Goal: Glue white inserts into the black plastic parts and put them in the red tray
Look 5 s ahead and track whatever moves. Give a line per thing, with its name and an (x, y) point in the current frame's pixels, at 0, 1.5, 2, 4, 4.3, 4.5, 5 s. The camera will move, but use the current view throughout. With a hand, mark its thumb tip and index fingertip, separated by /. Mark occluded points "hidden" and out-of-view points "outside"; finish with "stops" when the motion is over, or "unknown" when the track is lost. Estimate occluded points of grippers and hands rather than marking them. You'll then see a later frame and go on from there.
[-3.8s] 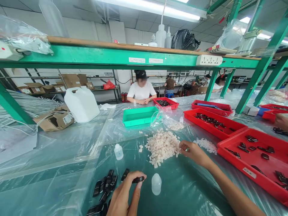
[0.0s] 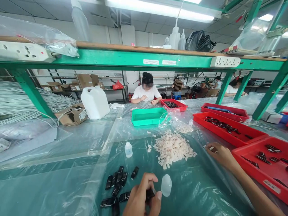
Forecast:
right hand: (202, 147)/(204, 148) (154, 173)/(150, 173) (156, 180)/(149, 179) (222, 133)/(221, 132) (190, 152)/(188, 151) (176, 165)/(168, 159) (168, 191)/(163, 182)

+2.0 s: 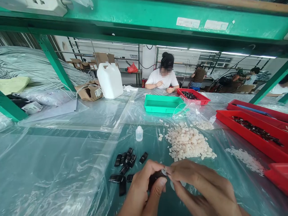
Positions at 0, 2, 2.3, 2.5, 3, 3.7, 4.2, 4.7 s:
translucent glue bottle: (176, 184) (176, 184) (176, 184) (176, 184) (180, 181) (188, 170) (192, 174) (199, 181)
black plastic part: hidden hidden hidden hidden (150, 159) (164, 164) (166, 169) (171, 171)
right hand: (176, 181)/(170, 180) (269, 140)/(266, 138) (220, 154)/(214, 152) (199, 166)/(188, 155) (184, 191)/(177, 179) (190, 176)/(187, 162) (197, 179)/(193, 165) (201, 183)/(194, 170)

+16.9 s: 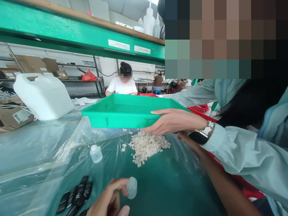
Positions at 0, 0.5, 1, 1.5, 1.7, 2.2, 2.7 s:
translucent glue bottle: (132, 188) (132, 188) (132, 188) (130, 191) (133, 184) (140, 177) (147, 181)
black plastic part: hidden hidden hidden (91, 213) (108, 192) (118, 184) (124, 188)

